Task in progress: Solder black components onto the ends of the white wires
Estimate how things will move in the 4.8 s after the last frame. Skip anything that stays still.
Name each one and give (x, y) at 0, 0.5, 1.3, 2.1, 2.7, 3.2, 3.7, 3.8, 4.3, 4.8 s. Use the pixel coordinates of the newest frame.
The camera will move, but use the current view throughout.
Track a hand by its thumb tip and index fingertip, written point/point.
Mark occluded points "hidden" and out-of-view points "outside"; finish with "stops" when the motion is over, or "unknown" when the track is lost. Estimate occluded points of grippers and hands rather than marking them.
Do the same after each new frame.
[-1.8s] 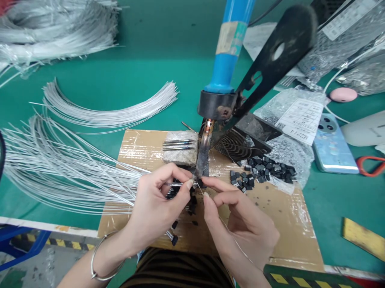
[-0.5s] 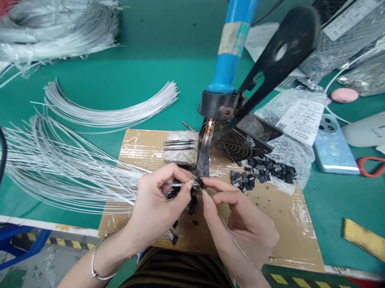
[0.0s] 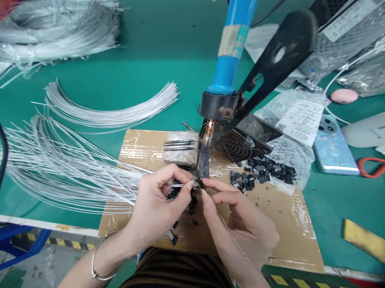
thin solder wire: (233, 238) (233, 238) (233, 238) (229, 226) (257, 210) (253, 205) (264, 224) (264, 225) (266, 227) (260, 221)
pair of white wires with black component: (177, 185) (177, 185) (177, 186) (172, 194) hidden hidden hidden hidden hidden hidden
pair of white wires: hidden hidden hidden hidden hidden hidden hidden (137, 116) (142, 105) (121, 172)
left hand: (193, 185)/(192, 190) (193, 185)/(192, 191) (192, 185)/(191, 191) (183, 195)/(182, 204) (152, 155)/(151, 160) (140, 124)/(143, 126) (143, 125)/(145, 127) (142, 125)/(146, 129) (143, 109)/(142, 112) (125, 175)/(115, 186)
right hand: (205, 197)/(205, 206) (205, 198)/(205, 207) (205, 197)/(204, 207) (194, 195)/(192, 205) (262, 199)/(239, 194) (257, 195)/(237, 193) (248, 192)/(233, 194) (246, 192)/(232, 194) (244, 193)/(232, 196) (263, 206)/(236, 208)

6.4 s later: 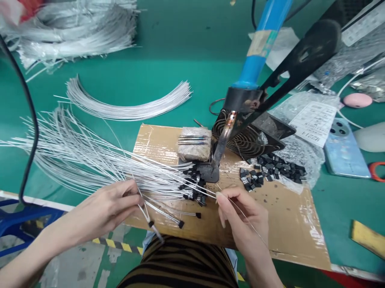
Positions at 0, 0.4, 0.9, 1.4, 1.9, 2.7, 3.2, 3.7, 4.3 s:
thin solder wire: (248, 221) (257, 226) (237, 225) (228, 223) (237, 223) (240, 195) (240, 208) (239, 204) (239, 203)
pair of white wires: (162, 170) (173, 173) (170, 176) (168, 177) (173, 180) (187, 181) stops
pair of white wires with black component: (140, 200) (188, 200) (190, 202) hidden hidden hidden hidden hidden hidden
left hand: (135, 203)/(142, 211) (167, 183)/(170, 188) (179, 192)/(181, 198) (180, 197)/(185, 200) (178, 210)/(180, 212) (203, 183)/(196, 194) (203, 180)/(203, 191) (204, 182)/(201, 191) (206, 182)/(201, 193)
right hand: (218, 195)/(219, 208) (229, 201)/(230, 215) (213, 199)/(212, 213) (204, 204)/(205, 222) (214, 203)/(215, 220) (242, 187)/(219, 187) (211, 187)/(206, 191) (211, 187)/(206, 184) (211, 186)/(206, 187)

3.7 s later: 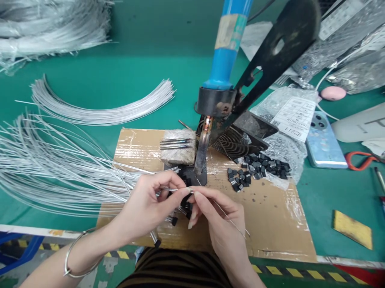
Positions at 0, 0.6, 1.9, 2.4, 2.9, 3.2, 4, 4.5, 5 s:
thin solder wire: (225, 213) (225, 212) (237, 215) (228, 211) (228, 212) (229, 215) (237, 214) (238, 211) (277, 229)
right hand: (196, 195)/(190, 192) (196, 196)/(190, 196) (197, 192)/(191, 195) (195, 194)/(189, 193) (195, 192)/(190, 195) (197, 195)/(194, 201) (197, 194)/(192, 200) (221, 198)/(214, 193) (244, 189)/(242, 190)

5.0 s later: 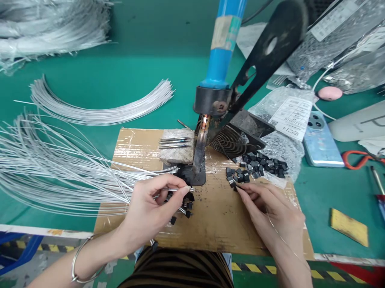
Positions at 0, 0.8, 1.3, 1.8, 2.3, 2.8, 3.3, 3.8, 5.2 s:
thin solder wire: (274, 226) (280, 245) (256, 223) (234, 215) (219, 195) (230, 220) (231, 218) (233, 219) (229, 218)
pair of white wires: (172, 189) (172, 191) (172, 193) (173, 194) (173, 189) (173, 183) (173, 179) stops
small black component: (235, 187) (241, 198) (217, 195) (194, 193) (198, 190) (199, 180) stops
left hand: (186, 190)/(187, 196) (185, 191)/(186, 197) (187, 193)/(186, 199) (191, 195)/(192, 204) (190, 189)/(189, 196) (189, 183)/(189, 189) (189, 178)/(190, 184) stops
right hand: (241, 188)/(240, 189) (248, 202)/(246, 201) (218, 194)/(216, 192) (198, 192)/(195, 193) (222, 197)/(209, 178) (214, 197)/(216, 212) (210, 194)/(216, 208) stops

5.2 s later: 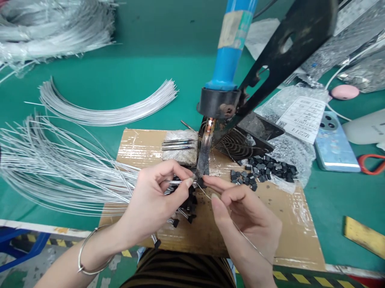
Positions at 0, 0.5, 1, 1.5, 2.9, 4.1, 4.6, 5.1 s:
thin solder wire: (235, 225) (237, 230) (237, 230) (236, 230) (232, 236) stops
right hand: (212, 198)/(217, 215) (211, 197)/(217, 214) (209, 199)/(213, 213) (210, 197)/(214, 213) (207, 198)/(208, 211) (207, 197)/(208, 209) (207, 197)/(207, 209) (206, 198)/(206, 206)

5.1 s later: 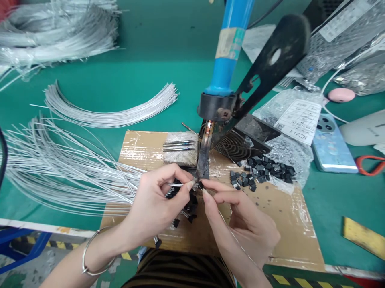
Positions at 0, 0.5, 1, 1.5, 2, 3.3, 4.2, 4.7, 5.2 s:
thin solder wire: (232, 234) (231, 233) (231, 233) (231, 234) (238, 230) (283, 212) (223, 243) (223, 243) (227, 227)
pair of white wires: (176, 185) (176, 184) (176, 184) (176, 184) (168, 184) hidden hidden hidden hidden
small black component: (200, 185) (200, 184) (200, 184) (200, 185) (191, 184) hidden hidden hidden hidden
pair of white wires: hidden hidden hidden hidden hidden (134, 110) (135, 195) (148, 194) (173, 199)
left hand: (192, 185)/(193, 192) (192, 184)/(190, 190) (194, 183)/(192, 189) (193, 184)/(192, 189) (181, 183)/(180, 189) (137, 113)/(135, 115) (141, 197)/(130, 201) (154, 198)/(155, 200) (188, 200)/(182, 209)
right hand: (206, 197)/(206, 205) (207, 196)/(206, 206) (205, 196)/(206, 205) (206, 197)/(206, 207) (238, 195)/(242, 202) (291, 201)/(266, 201) (184, 227)/(186, 237) (191, 215)/(192, 233) (212, 201)/(201, 209)

